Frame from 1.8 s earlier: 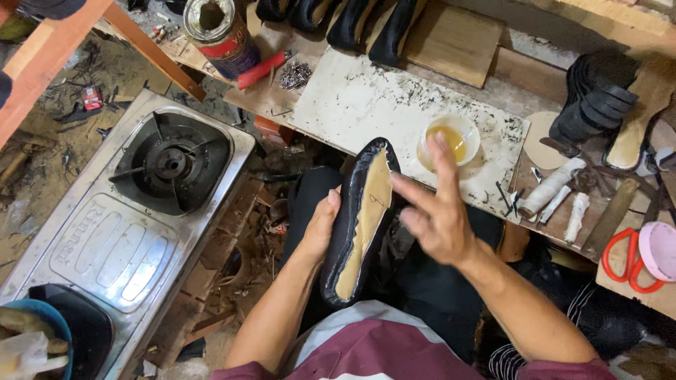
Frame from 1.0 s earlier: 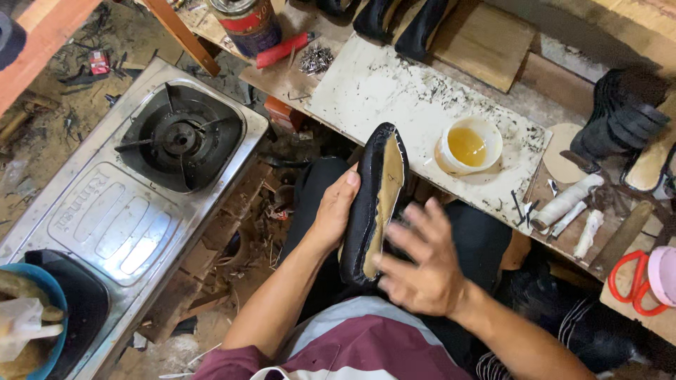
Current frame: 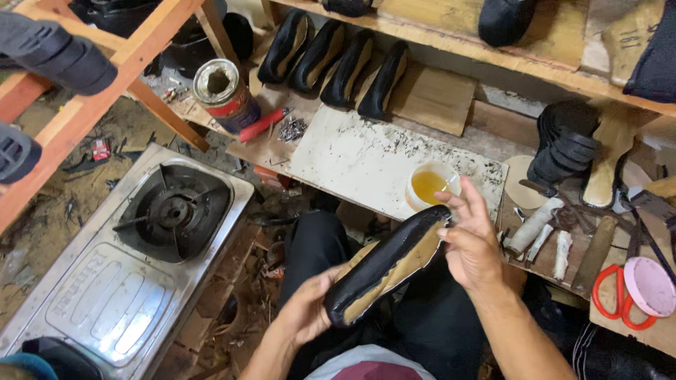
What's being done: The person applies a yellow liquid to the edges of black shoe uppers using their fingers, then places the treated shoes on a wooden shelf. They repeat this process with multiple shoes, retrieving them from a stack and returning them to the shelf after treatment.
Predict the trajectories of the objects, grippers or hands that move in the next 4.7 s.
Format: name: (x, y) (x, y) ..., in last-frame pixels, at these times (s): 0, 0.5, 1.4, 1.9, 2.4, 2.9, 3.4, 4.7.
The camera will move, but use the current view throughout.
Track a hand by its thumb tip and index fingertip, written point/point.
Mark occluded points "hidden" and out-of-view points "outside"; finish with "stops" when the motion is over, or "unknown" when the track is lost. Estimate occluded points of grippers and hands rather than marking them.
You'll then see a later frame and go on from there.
black shoe upper on a wooden last: (387, 266) (373, 181) outside outside outside stops
black shoe upper on a wooden last: (507, 19) (507, 19) (507, 19) (507, 19) (507, 19) outside (476, 165) (311, 264)
left hand: (324, 274)/(361, 268) (319, 220)/(344, 210) (375, 16)/(403, 38) outside/(410, 6) (476, 35)/(464, 32) outside (458, 166)/(472, 147) (289, 255)/(326, 248)
right hand: (444, 233)/(460, 175) (468, 194)/(487, 170) (466, 201)/(475, 184) (470, 197)/(474, 183) (468, 197)/(475, 182) (476, 195)/(484, 181) (480, 202)/(485, 181) (465, 204)/(477, 186)

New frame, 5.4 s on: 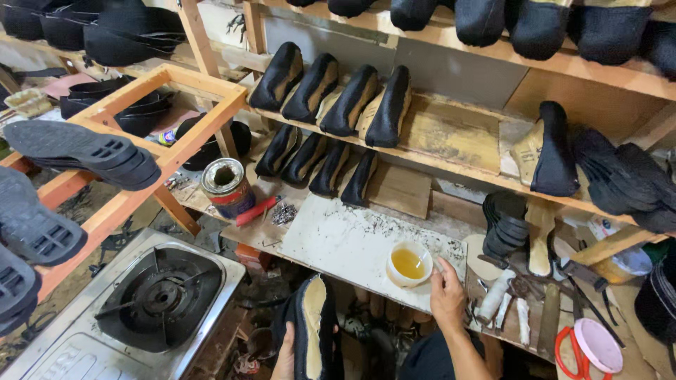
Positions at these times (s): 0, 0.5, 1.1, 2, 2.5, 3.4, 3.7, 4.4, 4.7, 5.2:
black shoe upper on a wooden last: (313, 329) (307, 327) (304, 334) (314, 317) (310, 326) (363, 315) (369, 317) (371, 319) (360, 311) (362, 313)
left hand: (288, 316)/(325, 311) (282, 317)/(318, 310) (279, 317)/(303, 306) (277, 313)/(300, 297) (284, 309)/(310, 298) (344, 300)/(360, 272) (355, 308)/(369, 275) (359, 308)/(372, 276) (343, 292)/(348, 265) (348, 306)/(357, 272)
right hand: (434, 270)/(440, 258) (433, 269)/(439, 257) (437, 276)/(444, 259) (536, 217)/(601, 204) (448, 268)/(456, 244) (402, 282)/(412, 277) (414, 280)/(405, 282) (389, 299)/(379, 282) (394, 275)/(396, 260) (403, 273)/(411, 282)

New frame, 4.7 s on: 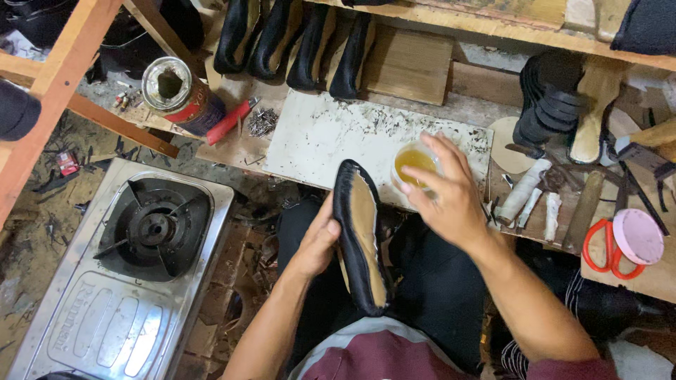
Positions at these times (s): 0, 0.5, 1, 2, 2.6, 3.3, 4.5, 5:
black shoe upper on a wooden last: (361, 237) (364, 241) (376, 243) (370, 246) (354, 234) (362, 245) (357, 236) (329, 217)
left hand: (336, 225)/(346, 183) (342, 243)/(356, 192) (361, 251)/(373, 194) (355, 240)/(369, 191) (326, 204)/(348, 188) (343, 224)/(354, 187) (327, 198)/(354, 197) (297, 230)/(324, 197)
right hand: (402, 191)/(404, 172) (414, 185)/(425, 192) (403, 207)/(388, 187) (389, 214)/(379, 201) (396, 193)/(395, 178) (408, 212)/(399, 207) (392, 224)/(383, 212) (411, 187)/(423, 174)

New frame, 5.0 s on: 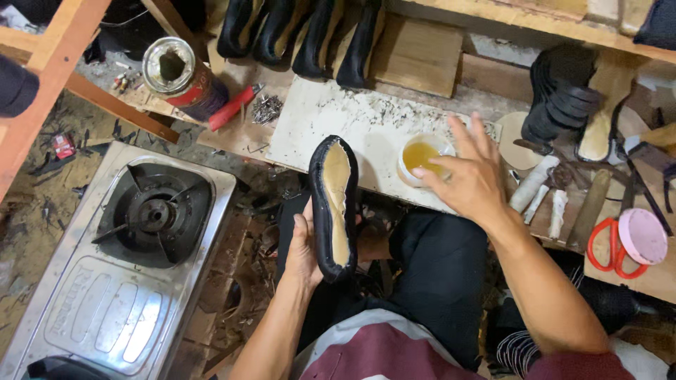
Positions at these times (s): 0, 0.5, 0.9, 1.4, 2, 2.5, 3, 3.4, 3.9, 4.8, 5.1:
black shoe upper on a wooden last: (335, 208) (373, 207) (378, 208) (379, 207) (385, 206) (379, 199) (367, 197) (375, 195) (383, 207) (386, 216) (386, 221)
left hand: (303, 220)/(329, 187) (347, 219)/(358, 181) (353, 221)/(364, 181) (357, 216)/(368, 179) (365, 214)/(374, 179) (357, 205)/(368, 173) (341, 198)/(363, 170) (350, 192)/(371, 167) (358, 198)/(383, 179) (364, 225)/(376, 188) (365, 228)/(379, 192)
right hand: (419, 180)/(431, 167) (377, 272)/(363, 243) (379, 259)/(366, 241) (386, 259)/(374, 244) (390, 236)/(380, 221) (391, 263)/(378, 251) (422, 183)/(433, 180) (374, 274)/(359, 248) (374, 269)/(357, 253) (395, 243)/(385, 228) (392, 240)/(386, 225)

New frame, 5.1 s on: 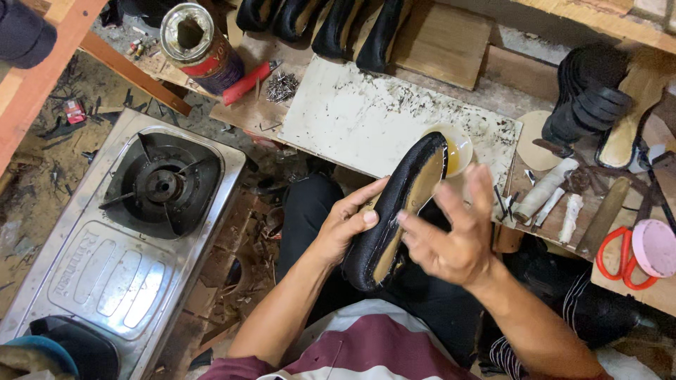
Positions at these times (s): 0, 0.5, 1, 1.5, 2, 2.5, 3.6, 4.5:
black shoe upper on a wooden last: (396, 211) (367, 173) (350, 224) (360, 224) (377, 228) (377, 230) (374, 227) (377, 224)
left hand: (375, 216)/(391, 181) (351, 203)/(349, 157) (318, 195)/(369, 191) (342, 209)/(368, 179) (362, 214)/(385, 185) (368, 213)/(385, 185) (361, 211)/(385, 183) (367, 210)/(380, 180)
right hand: (402, 231)/(397, 214) (390, 267)/(427, 196) (430, 171)/(443, 147) (444, 179)/(439, 182) (432, 198)/(424, 174) (420, 195)/(419, 173) (422, 195)/(417, 170) (420, 190)/(418, 171)

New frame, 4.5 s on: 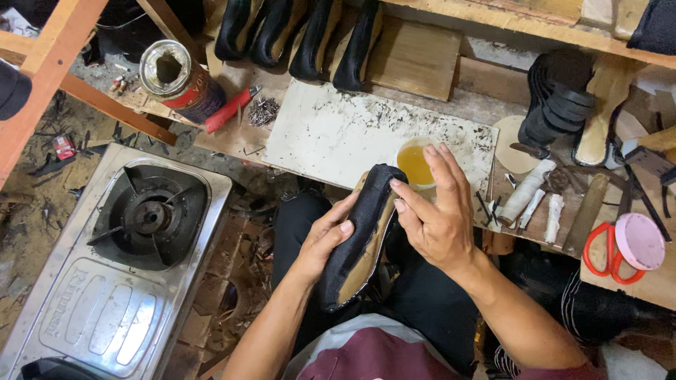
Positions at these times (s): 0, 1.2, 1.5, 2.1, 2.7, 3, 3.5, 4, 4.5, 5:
black shoe upper on a wooden last: (361, 237) (360, 237) (364, 241) (364, 237) (351, 224) (344, 219) (358, 221) (362, 222) (349, 220) (337, 219)
left hand: (349, 225)/(362, 194) (342, 225)/(356, 191) (345, 232)/(361, 196) (345, 226)/(360, 192) (328, 214)/(343, 183) (325, 218)/(328, 183) (338, 225)/(340, 183) (341, 229)/(345, 185) (327, 219)/(336, 181) (309, 220)/(330, 181)
right hand: (398, 202)/(394, 183) (397, 223)/(389, 203) (394, 208)/(386, 187) (387, 228)/(378, 218) (403, 189)/(415, 164) (413, 174)/(428, 173) (384, 239)/(376, 217) (377, 240)/(365, 223) (392, 215)/(388, 198) (417, 172)/(431, 169)

